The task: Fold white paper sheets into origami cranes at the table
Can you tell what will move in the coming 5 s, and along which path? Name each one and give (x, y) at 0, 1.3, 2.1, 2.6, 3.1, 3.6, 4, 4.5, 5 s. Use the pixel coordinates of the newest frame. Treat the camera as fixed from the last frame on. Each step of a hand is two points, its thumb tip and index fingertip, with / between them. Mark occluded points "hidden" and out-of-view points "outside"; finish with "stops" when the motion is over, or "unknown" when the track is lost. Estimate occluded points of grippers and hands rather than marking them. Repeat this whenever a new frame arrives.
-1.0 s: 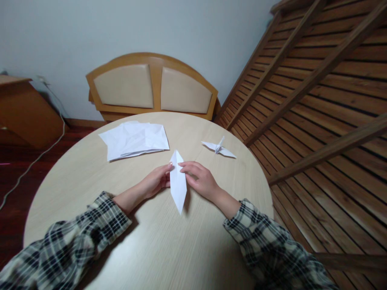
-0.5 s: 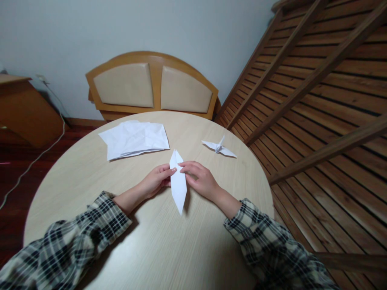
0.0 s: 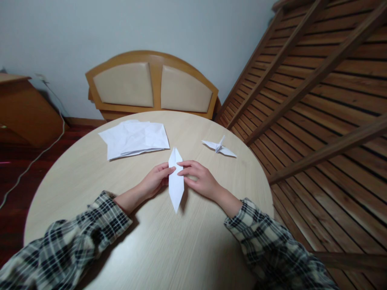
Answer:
partly folded white paper crane: (176, 179) (176, 163) stops
right hand: (184, 177)/(178, 177) (183, 171)/(182, 173) (182, 169)/(184, 173) (184, 168)/(186, 172) (184, 168)/(187, 173) (184, 169)/(187, 174) (183, 169)/(187, 174) (181, 169)/(186, 175) (178, 172)/(185, 181)

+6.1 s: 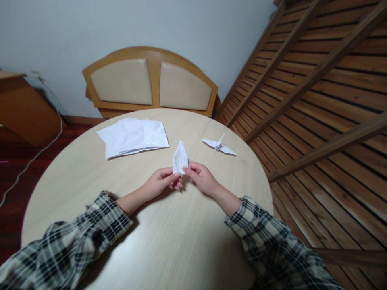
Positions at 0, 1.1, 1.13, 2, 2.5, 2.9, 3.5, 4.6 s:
left hand: (182, 175)/(181, 182) (178, 168)/(180, 174) (177, 167)/(180, 174) (175, 166)/(179, 173) (174, 165)/(180, 172) (175, 167)/(182, 173) (178, 171)/(180, 177) (173, 167)/(177, 169)
right hand: (182, 167)/(185, 176) (181, 169)/(183, 179) (181, 169)/(183, 179) (180, 171)/(184, 177) (180, 174)/(180, 173) (180, 175)/(179, 174) (178, 175)/(177, 176) (180, 172)/(179, 172)

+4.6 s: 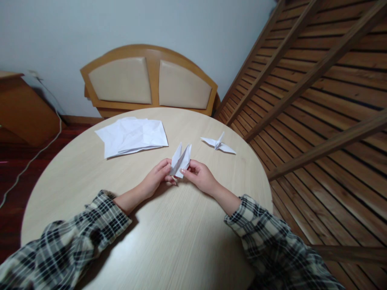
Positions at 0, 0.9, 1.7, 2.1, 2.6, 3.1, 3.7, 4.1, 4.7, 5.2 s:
partly folded white paper crane: (180, 162) (181, 161) (180, 159) (180, 159) (180, 159) (178, 159) (178, 164) (177, 166) (180, 170) (182, 174)
left hand: (173, 166)/(176, 168) (178, 170)/(177, 173) (177, 170)/(177, 172) (178, 169)/(178, 171) (178, 169)/(174, 170) (177, 170)/(169, 163) (176, 166)/(174, 169) (176, 166)/(171, 173) (178, 170)/(174, 175) (180, 173)/(175, 180)
right hand: (179, 171)/(179, 171) (180, 170)/(178, 168) (179, 167)/(181, 164) (179, 168)/(182, 171) (179, 168)/(183, 170) (180, 167)/(181, 168) (180, 169)/(183, 173) (179, 170)/(183, 176) (181, 167)/(185, 174) (181, 166)/(188, 175)

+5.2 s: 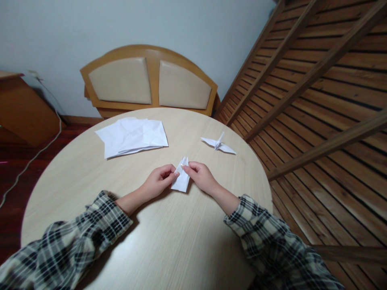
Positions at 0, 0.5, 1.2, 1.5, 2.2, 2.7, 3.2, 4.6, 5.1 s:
partly folded white paper crane: (181, 175) (183, 172) (180, 164) (179, 163) (180, 163) (180, 161) (177, 160) (178, 164) (178, 164)
left hand: (180, 174)/(175, 180) (181, 176)/(180, 177) (180, 172)/(175, 177) (178, 170)/(174, 175) (178, 171)/(176, 174) (179, 173)/(177, 172) (177, 170)/(176, 169) stops
right hand: (181, 167)/(188, 175) (184, 162)/(189, 172) (191, 159)/(190, 154) (189, 159)/(187, 160) (184, 165)/(184, 163) (185, 165)/(185, 163) (186, 167)/(182, 166) (187, 168)/(178, 169) (187, 169)/(178, 170)

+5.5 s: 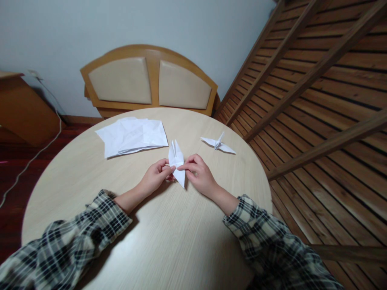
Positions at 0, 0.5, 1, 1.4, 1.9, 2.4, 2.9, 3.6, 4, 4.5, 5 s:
left hand: (176, 168)/(176, 168) (178, 169)/(176, 169) (179, 172)/(179, 170) (178, 170)/(178, 171) (176, 170)/(177, 174) (177, 171)/(176, 176) (175, 168)/(176, 170) (178, 171)/(175, 173) (177, 168)/(174, 169) (176, 169)/(166, 162) (176, 169)/(172, 167)
right hand: (187, 169)/(177, 170) (186, 164)/(184, 154) (181, 165)/(184, 167) (181, 165)/(185, 172) (179, 167)/(186, 174) (179, 169)/(184, 175) (179, 166)/(188, 175) (179, 168)/(187, 177) (178, 170)/(185, 176) (179, 169)/(185, 176) (179, 170)/(182, 169)

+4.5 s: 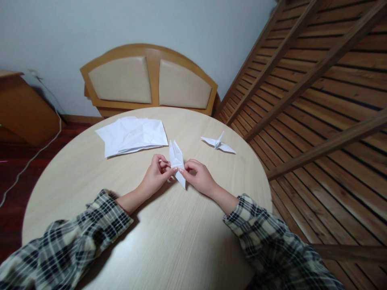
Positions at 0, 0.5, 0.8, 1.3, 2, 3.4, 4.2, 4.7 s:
left hand: (177, 168)/(167, 162) (176, 168)/(172, 167) (177, 169)/(173, 167) (179, 171)/(177, 167) (176, 167)/(176, 165) (178, 170)/(177, 169) (179, 169)/(179, 173) (178, 167)/(176, 176)
right hand: (179, 169)/(186, 175) (180, 170)/(183, 168) (178, 171)/(181, 168) (177, 175)/(179, 168) (180, 172)/(180, 163) (180, 169)/(185, 175) (181, 168)/(185, 159) (183, 166)/(183, 157)

